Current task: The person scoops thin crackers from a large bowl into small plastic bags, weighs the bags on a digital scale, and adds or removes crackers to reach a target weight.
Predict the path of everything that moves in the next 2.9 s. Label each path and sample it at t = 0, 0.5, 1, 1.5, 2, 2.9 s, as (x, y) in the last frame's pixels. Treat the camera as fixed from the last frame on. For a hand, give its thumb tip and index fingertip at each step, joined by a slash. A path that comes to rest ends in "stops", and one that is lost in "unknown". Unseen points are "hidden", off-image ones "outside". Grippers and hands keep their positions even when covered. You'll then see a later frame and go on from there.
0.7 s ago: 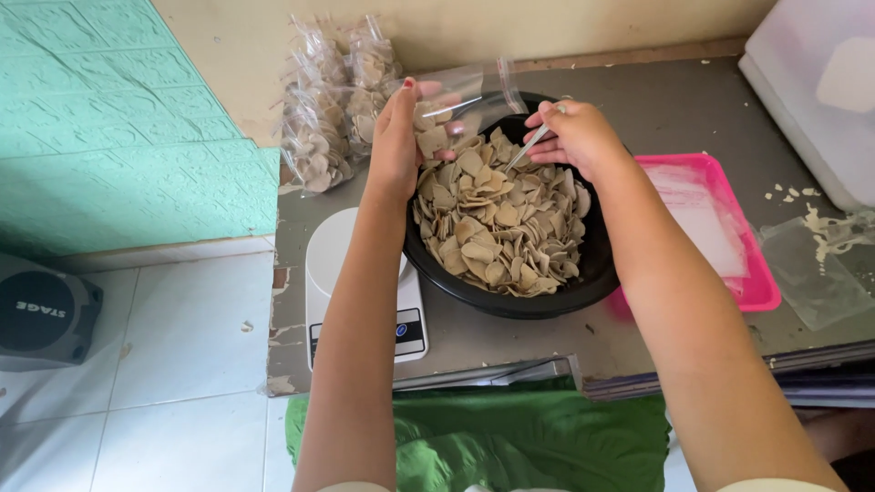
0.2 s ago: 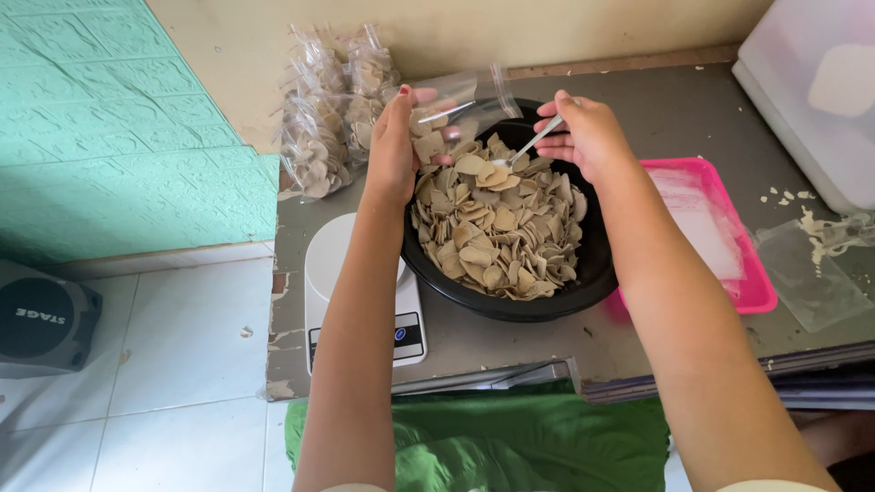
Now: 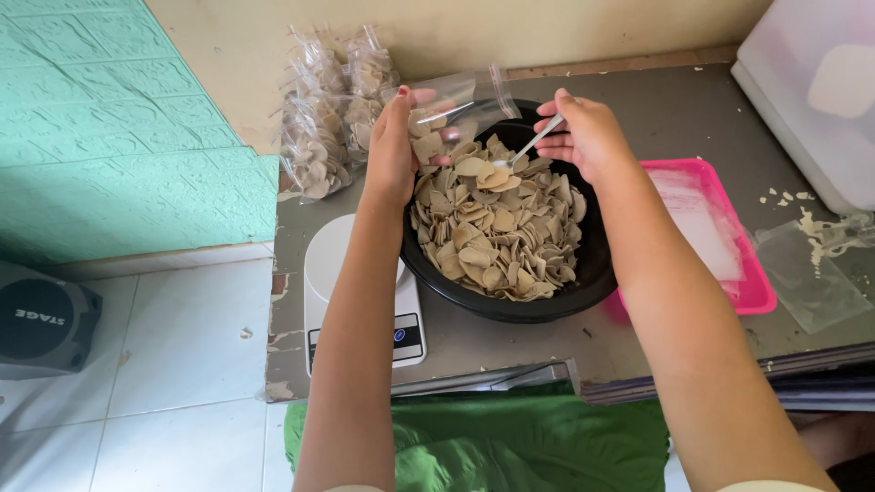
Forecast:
small clear plastic bag: (458, 115) (460, 115) (468, 129) (466, 123) (466, 115) (443, 104)
metal spoon: (533, 141) (543, 138) (557, 128) (574, 103) (542, 73) (534, 123)
spoonful of thin beige crackers: (491, 174) (514, 174) (526, 162) (527, 121) (472, 128) (419, 117)
left hand: (404, 89)/(435, 96) (409, 89)/(438, 94) (436, 95)/(458, 109) (430, 90)/(454, 101) (422, 88)/(454, 99) (390, 89)/(422, 90)
right hand: (561, 91)/(540, 114) (577, 80)/(550, 97) (597, 66)/(569, 80) (642, 55)/(609, 65) (600, 53)/(583, 47) (566, 66)/(552, 85)

